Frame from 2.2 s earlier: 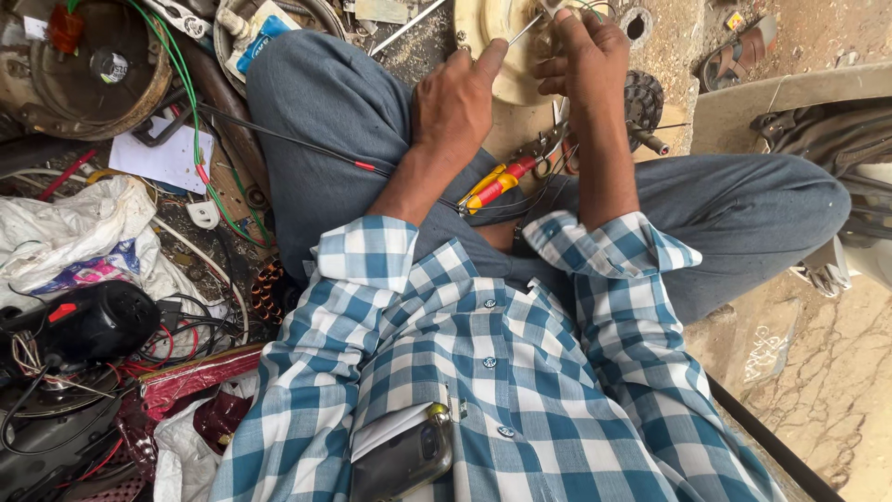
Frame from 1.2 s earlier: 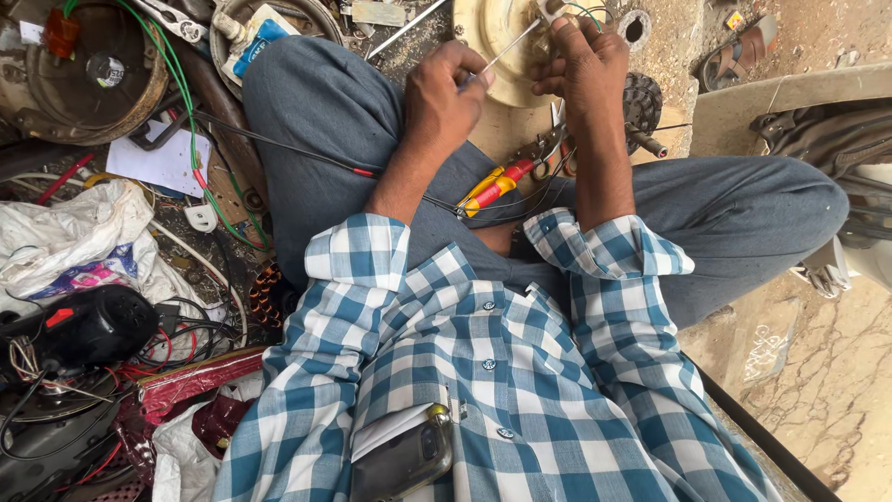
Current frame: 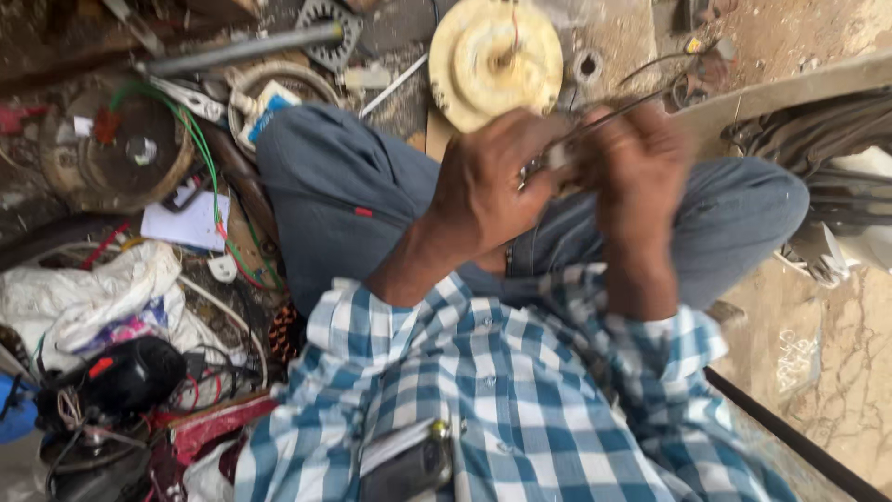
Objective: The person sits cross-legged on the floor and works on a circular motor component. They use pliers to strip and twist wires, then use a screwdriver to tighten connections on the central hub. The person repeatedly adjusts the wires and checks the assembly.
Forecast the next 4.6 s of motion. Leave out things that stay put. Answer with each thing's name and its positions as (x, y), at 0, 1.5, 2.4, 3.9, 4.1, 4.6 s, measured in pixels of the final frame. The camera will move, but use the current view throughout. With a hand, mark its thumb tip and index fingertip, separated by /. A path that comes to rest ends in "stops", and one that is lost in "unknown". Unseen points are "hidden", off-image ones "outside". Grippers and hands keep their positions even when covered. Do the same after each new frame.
cream circular motor housing with wires: (496, 64) (481, 110) (476, 111) (465, 111) stops
black test leads with red tape: (537, 188) (374, 208) (376, 212) (331, 209) (332, 208) (322, 225)
left hand: (551, 168)/(557, 124) (382, 134)/(374, 134) (383, 140)/(375, 145) (372, 137)/(367, 125) (378, 132)/(364, 122) (356, 148)/(336, 142)
right hand: (596, 117)/(583, 129) (480, 103)/(488, 84) (461, 105)/(498, 60) (436, 111)/(480, 56) (436, 111)/(482, 58) (436, 111)/(479, 64)

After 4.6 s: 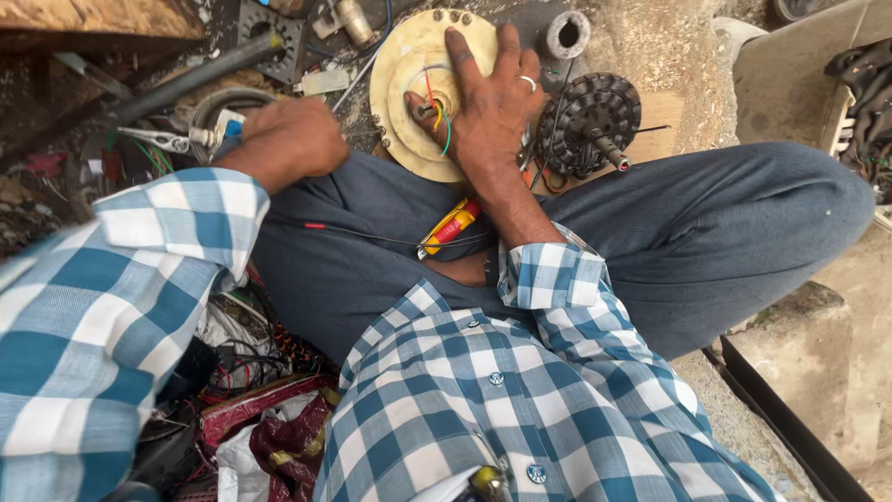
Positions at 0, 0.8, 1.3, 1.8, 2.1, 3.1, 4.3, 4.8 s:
cream circular motor housing with wires: (436, 98) (441, 101) (438, 114) (440, 114) (436, 116) (434, 101) stops
black motor stator with shaft: (590, 124) (590, 124) (590, 124) (590, 124) (590, 124) (614, 106) hidden hidden
black test leads with red tape: (315, 226) (353, 223) (327, 220) (330, 224) (319, 226) (335, 211) (362, 152) (359, 156)
left hand: (338, 144)/(321, 139) (370, 139)/(364, 137) (369, 40)/(361, 42) (377, 46)/(377, 43) (410, 46)/(403, 27) (354, 20)/(350, 15) (319, 13)/outside (320, 17)/outside
right hand: (407, 98)/(450, 33) (420, 107)/(450, 33) (418, 125)/(453, 25) (411, 124)/(460, 23) (408, 118)/(464, 47) (503, 134)/(528, 104) unknown

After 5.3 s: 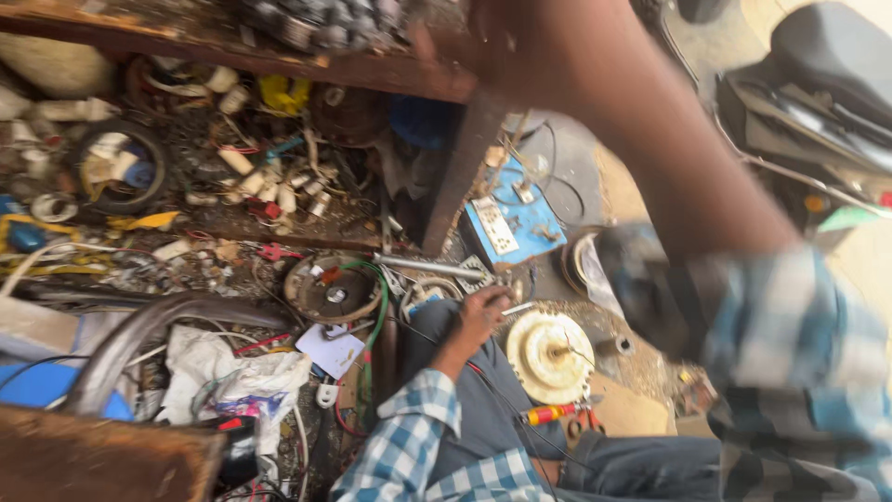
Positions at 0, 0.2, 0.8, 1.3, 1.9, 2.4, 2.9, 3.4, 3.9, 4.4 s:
cream circular motor housing with wires: (549, 357) (549, 357) (539, 371) (552, 381) (545, 381) stops
black test leads with red tape: (475, 370) (470, 384) (455, 423) (464, 404) (461, 403) (463, 402) (431, 390) (433, 389) (434, 391) (401, 396)
left hand: (513, 295)/(516, 288) (502, 311)/(506, 296) (496, 350)/(492, 340) (500, 343)/(503, 341) (505, 344)/(505, 344) (512, 345)/(503, 344) (504, 335)/(497, 331) (506, 328)/(501, 324) (520, 347)/(518, 333) (482, 324)/(470, 314)
right hand: (459, 65)/(474, 21) (572, 305)/(576, 264) (534, 379)/(577, 354) (537, 376)/(562, 347) (531, 375)/(557, 348) (529, 374)/(560, 348) (533, 384)/(566, 348) (529, 383)/(561, 352) (528, 380)/(563, 354) (535, 382)/(564, 349)

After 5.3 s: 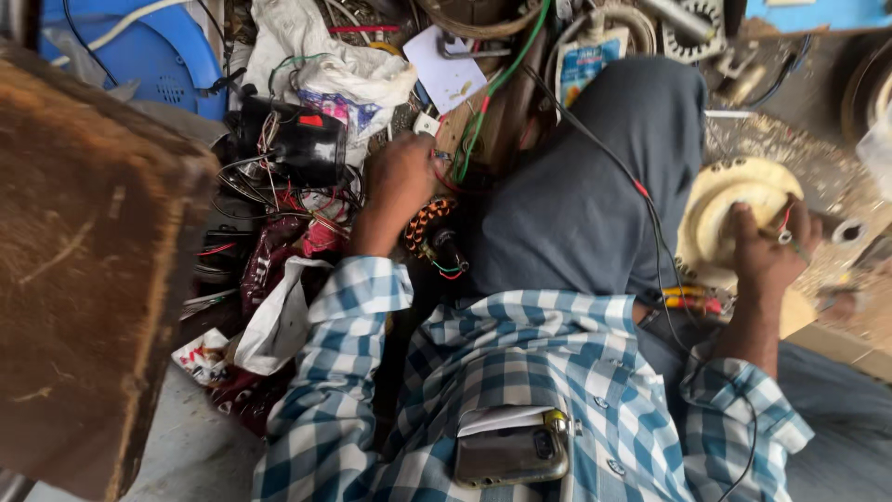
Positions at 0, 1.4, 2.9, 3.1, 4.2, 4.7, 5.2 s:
cream circular motor housing with wires: (743, 223) (717, 215) (703, 222) (701, 224) (688, 218) stops
green and yellow screwdriver: hidden hidden (677, 183) (669, 175) (666, 163) (651, 145) (707, 171)
left hand: (435, 162)/(428, 150) (485, 135)/(495, 115) (649, 188)/(682, 172) (638, 178)/(667, 165) (656, 150)/(669, 129) (642, 163)/(644, 108) (695, 157)/(688, 145)
right hand: (740, 215)/(789, 199) (718, 209)/(772, 225) (692, 215)/(755, 210) (688, 216)/(755, 211) (662, 223)/(738, 205) (679, 212)/(745, 207) (684, 205)/(732, 211)

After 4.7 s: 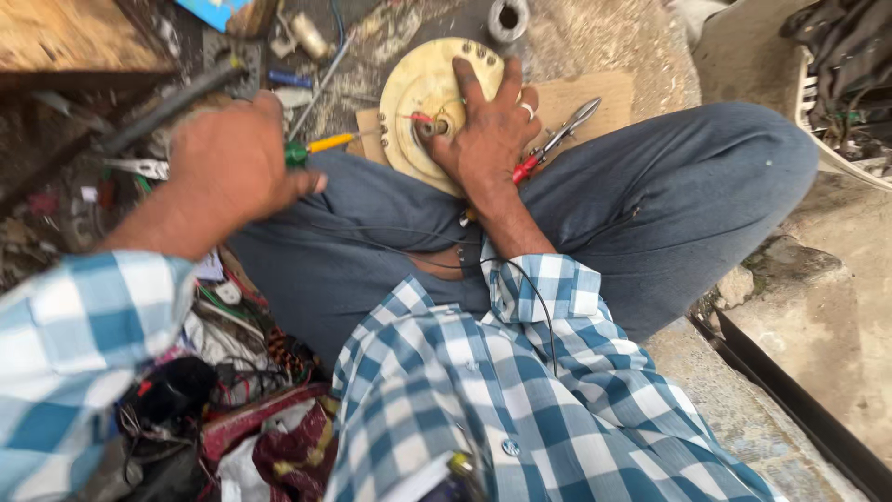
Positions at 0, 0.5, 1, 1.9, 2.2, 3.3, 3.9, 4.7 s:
green and yellow screwdriver: (307, 149) (353, 118) (334, 114) (277, 130) (308, 89) hidden (328, 71) (356, 54)
left hand: (312, 171)/(270, 139) (323, 130)/(315, 125) (335, 116)/(308, 76) (267, 132)/(225, 124) (299, 91)/(257, 78) (348, 62)/(343, 60) (303, 56)/(287, 37) (382, 31)/outside
right hand: (427, 126)/(460, 59) (425, 116)/(473, 61) (428, 116)/(478, 57) (453, 112)/(517, 45) (446, 103)/(514, 36) (437, 104)/(504, 48) (433, 105)/(490, 52) (491, 99)/(502, 17)

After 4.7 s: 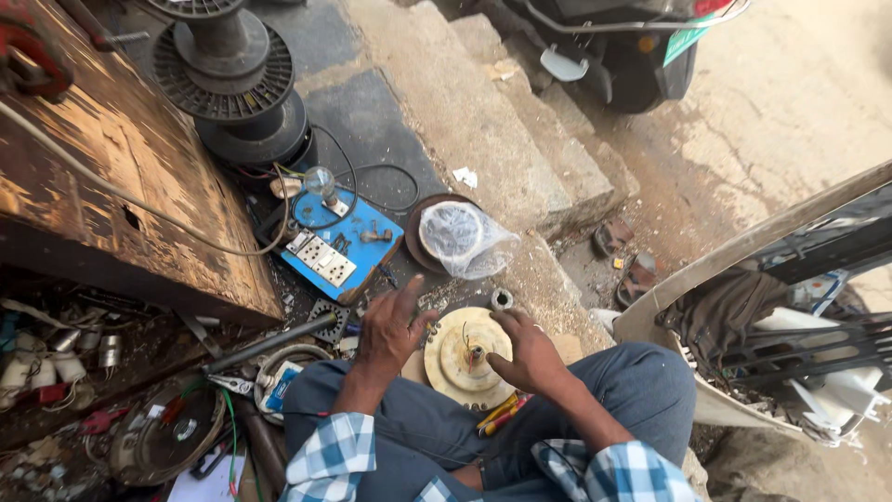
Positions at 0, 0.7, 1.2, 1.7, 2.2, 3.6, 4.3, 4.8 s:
cream circular motor housing with wires: (470, 356) (466, 362) (466, 362) (466, 362) (467, 360) (481, 375) stops
green and yellow screwdriver: (410, 326) (427, 317) (433, 324) (420, 315) (409, 321) (342, 367) (410, 376) (396, 380)
left hand: (432, 314)/(420, 276) (446, 321)/(426, 291) (451, 345)/(430, 297) (443, 324)/(411, 290) (436, 323)/(406, 292) (397, 350)/(400, 338) (419, 358)/(412, 345) (456, 416)/(450, 403)
right hand: (492, 359)/(496, 313) (443, 335)/(439, 327) (447, 349)/(441, 337) (446, 346)/(443, 332) (483, 375)/(481, 357) (447, 332)/(455, 335) (448, 335)/(449, 338) (474, 312)/(477, 312)

